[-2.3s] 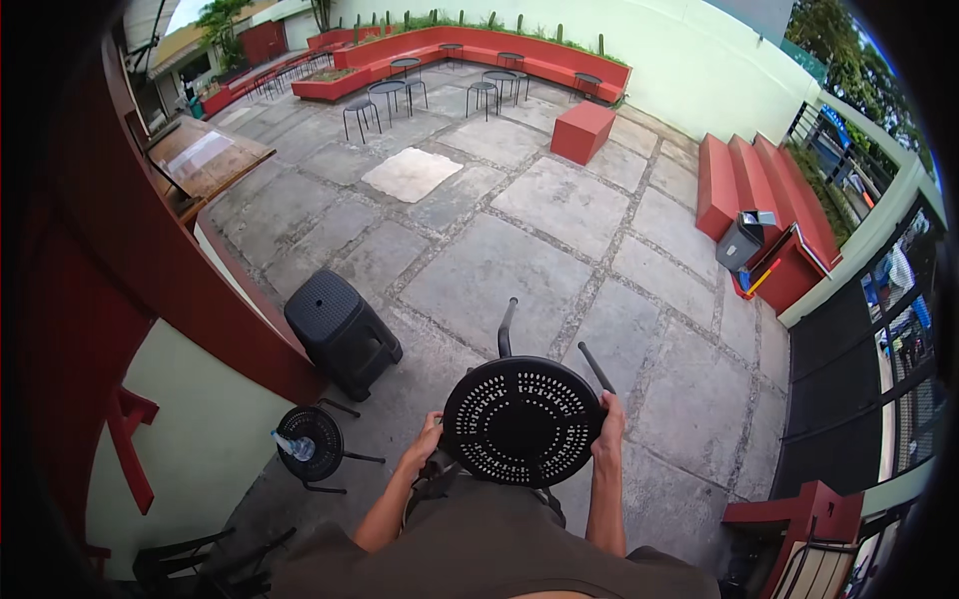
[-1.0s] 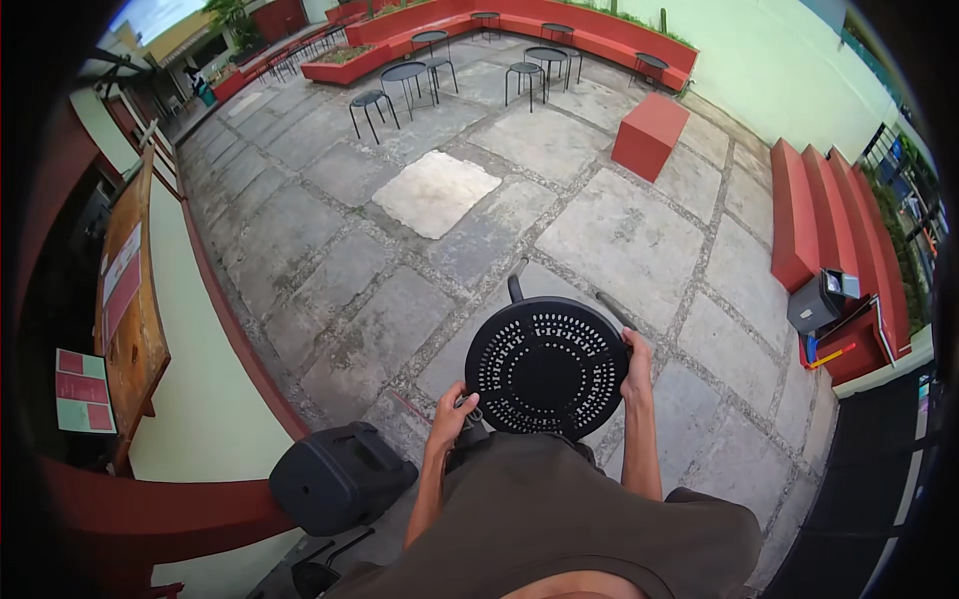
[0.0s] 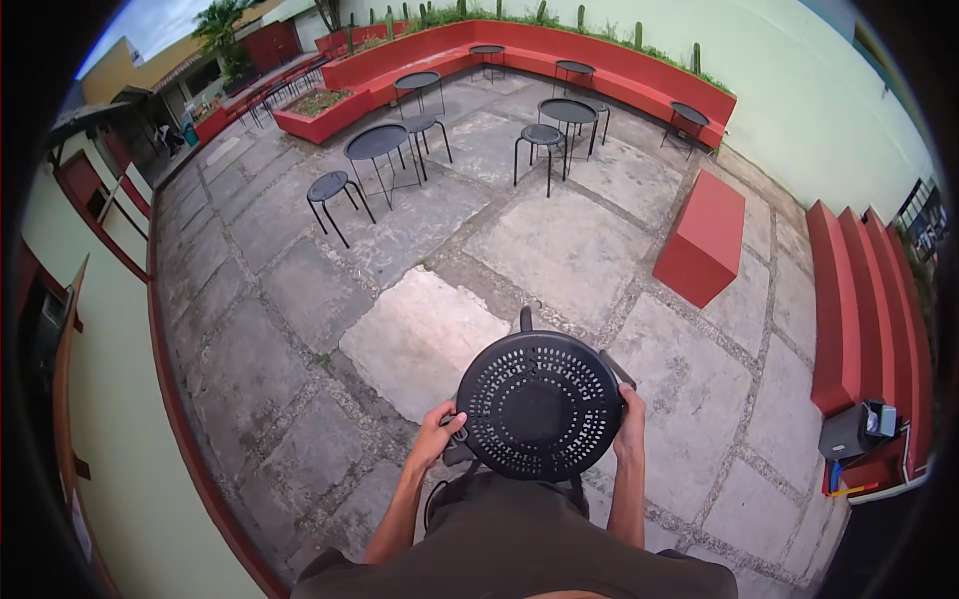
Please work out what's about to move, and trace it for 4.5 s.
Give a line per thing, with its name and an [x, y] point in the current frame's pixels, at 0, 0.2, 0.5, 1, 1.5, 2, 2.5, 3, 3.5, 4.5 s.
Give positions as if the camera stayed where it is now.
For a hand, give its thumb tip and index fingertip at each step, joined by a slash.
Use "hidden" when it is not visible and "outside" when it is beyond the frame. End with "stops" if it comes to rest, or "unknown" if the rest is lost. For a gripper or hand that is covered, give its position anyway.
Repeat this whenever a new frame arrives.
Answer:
round black perforated metal stool: [539, 406] [547, 336] [545, 237] [511, 164] [500, 119] [487, 90] [471, 70] [438, 68] [413, 70] [387, 113]
dark gray cleaning cloth: [456, 449] [468, 368] [485, 278] [475, 202] [466, 139] hidden hidden hidden hidden hidden
left hand: [466, 415]/[464, 417] [483, 343]/[484, 343] [486, 254]/[487, 260] [465, 188]/[474, 193] [462, 126]/[465, 133] [458, 102]/[462, 106] [446, 79]/[447, 84] [419, 75]/[418, 79] [396, 72]/[395, 77] [369, 118]/[368, 122]
right hand: [622, 385]/[613, 393] [627, 329]/[617, 332] [607, 224]/[597, 228] [549, 144]/[543, 148] [540, 116]/[533, 120] [515, 82]/[511, 86] [495, 63]/[492, 66] [452, 64]/[453, 67] [424, 69]/[424, 72] [404, 110]/[406, 113]

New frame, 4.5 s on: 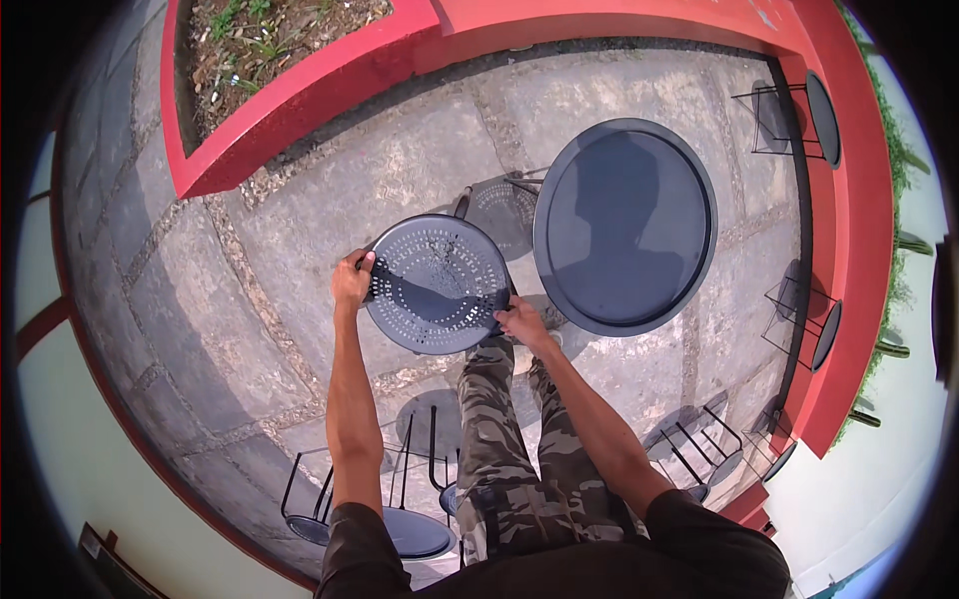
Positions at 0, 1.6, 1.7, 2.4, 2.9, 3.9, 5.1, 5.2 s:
round black perforated metal stool: [436, 285] [429, 275] [429, 275] [429, 275] [441, 271] [424, 246] [435, 262] [435, 262]
round black tray table: [625, 226] [628, 175] [628, 168] [614, 163] [618, 170] stops
dark gray cleaning cloth: hidden [536, 287] [533, 283] [528, 266] [478, 280] [394, 304] [628, 492] [616, 507]
left hand: [372, 251]/[368, 254] [544, 256]/[533, 249] [541, 248]/[530, 240] [535, 220]/[516, 217] [415, 290]/[410, 301] [369, 280]/[358, 267] [618, 499]/[611, 492] [609, 522]/[598, 516]
right hand: [494, 313]/[497, 306] [692, 204]/[687, 194] [691, 197]/[686, 187] [680, 182]/[678, 172] [624, 267]/[616, 258] [492, 239]/[502, 221] [638, 456]/[620, 448] [622, 495]/[604, 486]

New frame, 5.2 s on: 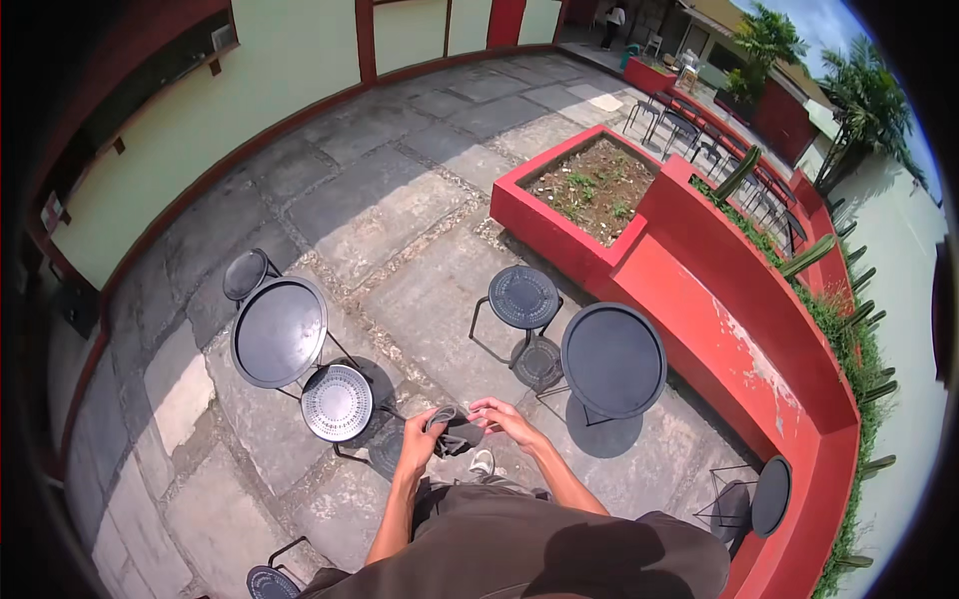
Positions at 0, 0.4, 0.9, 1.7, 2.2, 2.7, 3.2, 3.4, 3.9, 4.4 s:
dark gray cleaning cloth: [456, 431] [314, 530] [233, 535] [124, 475] [78, 433] [65, 390] [53, 385] [47, 382] [50, 362] [42, 359]
left hand: [442, 427]/[447, 412] [302, 527]/[296, 509] [223, 535]/[228, 529] [125, 482]/[121, 479] [79, 440]/[76, 430] [62, 397]/[61, 388] [52, 390]/[52, 385] [46, 384]/[46, 379] [47, 364]/[47, 358] [41, 362]/[41, 359]
right hand: [478, 415]/[469, 411] [319, 518]/[303, 501] [221, 523]/[224, 523] [113, 456]/[116, 460] [87, 409]/[88, 412] [69, 387]/[66, 385] [53, 377]/[53, 377] [50, 364]/[50, 365] [54, 355]/[55, 357] [47, 342]/[48, 344]

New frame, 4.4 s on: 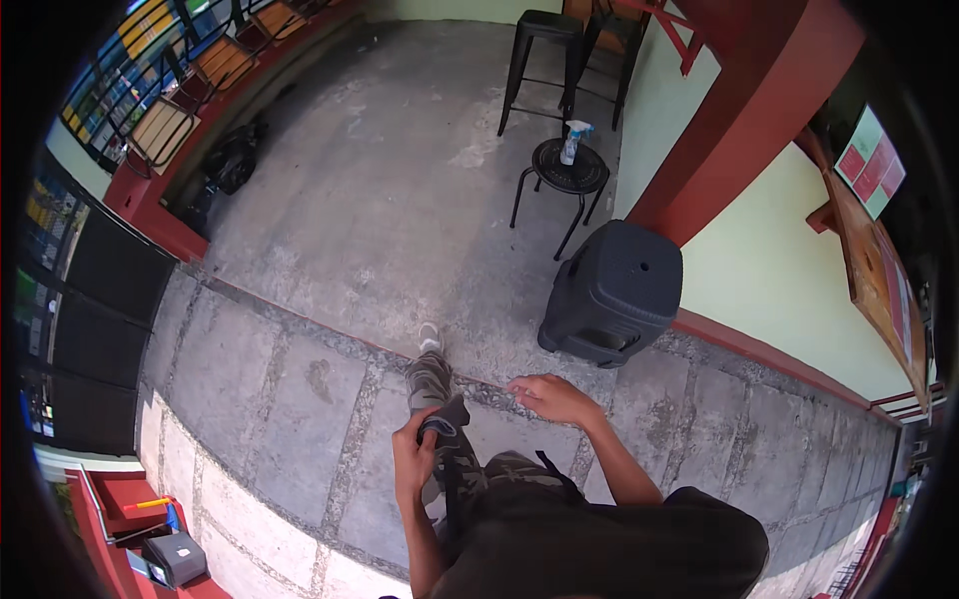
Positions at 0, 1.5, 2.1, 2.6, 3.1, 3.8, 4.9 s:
round black perforated metal stool: [569, 166] [569, 166] [569, 166] [564, 189] [548, 197] [549, 185] [428, 61]
clear spray bottle with blue trigger: [572, 144] [572, 144] [575, 163] [540, 151] [524, 152] [496, 159] [664, 18]
dark gray cleaning cloth: [445, 421] [505, 177] hidden hidden hidden hidden [406, 89]
left hand: [431, 429]/[436, 409] [511, 170]/[510, 171] [542, 156]/[546, 158] [544, 189]/[545, 190] [533, 180]/[536, 181] [526, 179]/[525, 183] [413, 79]/[413, 89]
right hand: [521, 399]/[512, 390] [567, 160]/[566, 176] [569, 174]/[568, 182] [518, 164]/[519, 174] [507, 157]/[507, 168] [484, 165]/[484, 175] outside

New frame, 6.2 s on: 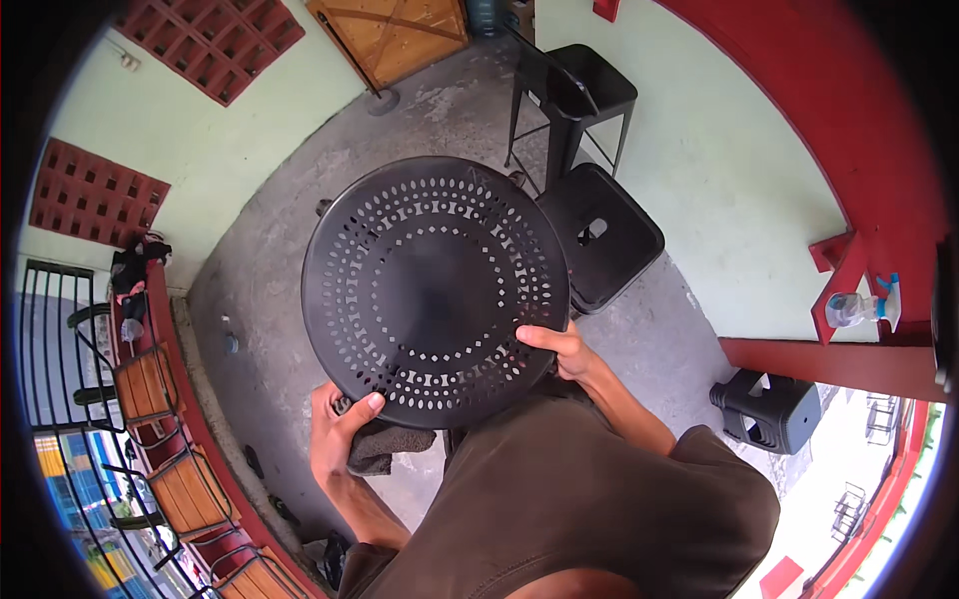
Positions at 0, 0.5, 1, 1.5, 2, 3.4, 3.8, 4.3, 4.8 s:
round black perforated metal stool: [436, 292] [424, 207] [560, 151] [561, 163] [558, 176] [568, 137] [557, 152] [542, 149] [549, 141]
dark gray cleaning cloth: [384, 442] [261, 317] [456, 216] [508, 235] [495, 242] [482, 203] [479, 125] [528, 214] [460, 177]
left hand: [379, 397]/[377, 381] [261, 257]/[294, 230] [476, 167]/[494, 176] [512, 200]/[529, 214] [513, 215]/[525, 222] [477, 184]/[487, 191] [468, 132]/[469, 112] [494, 220]/[532, 198] [441, 162]/[451, 152]
right hand: [522, 331]/[504, 301] [429, 328]/[455, 256] [525, 182]/[546, 176] [512, 169]/[539, 174] [504, 196]/[537, 210] [603, 236]/[619, 234] [581, 275]/[600, 268] [568, 271]/[586, 261] [583, 249]/[600, 243]

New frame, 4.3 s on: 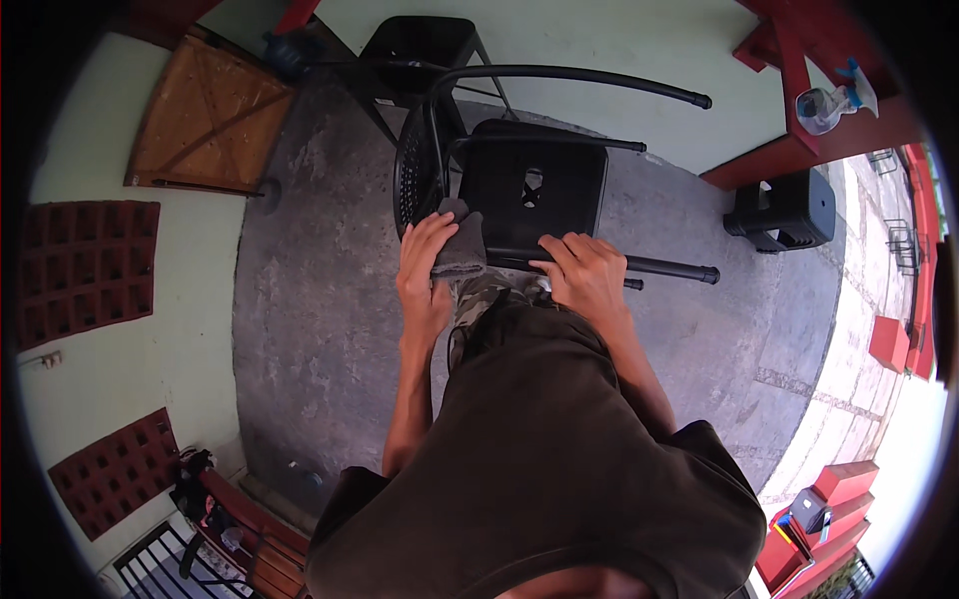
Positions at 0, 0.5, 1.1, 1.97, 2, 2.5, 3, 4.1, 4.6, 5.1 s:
round black perforated metal stool: [424, 168] [423, 156] [424, 150] [422, 150] [427, 149] [429, 152] [433, 145] [419, 150] [427, 141] [436, 135]
dark gray cleaning cloth: [460, 243] [374, 254] [424, 211] [484, 228] [499, 228] [629, 248] [691, 247] [698, 246] [475, 221] [658, 236]
left hand: [435, 271]/[452, 227] [347, 256]/[347, 240] [440, 227]/[428, 211] [480, 236]/[474, 207] [493, 236]/[488, 208] [619, 257]/[611, 232] [677, 257]/[667, 236] [689, 253]/[678, 235] [468, 234]/[466, 203] [641, 238]/[634, 216]
right hand: [537, 262]/[547, 243] [536, 231]/[547, 215] [530, 233]/[554, 222] [621, 239]/[646, 231] [626, 239]/[646, 229] [682, 246]/[691, 242] [717, 224]/[698, 242] [724, 220]/[699, 239] [727, 228]/[701, 251] [710, 217]/[687, 240]

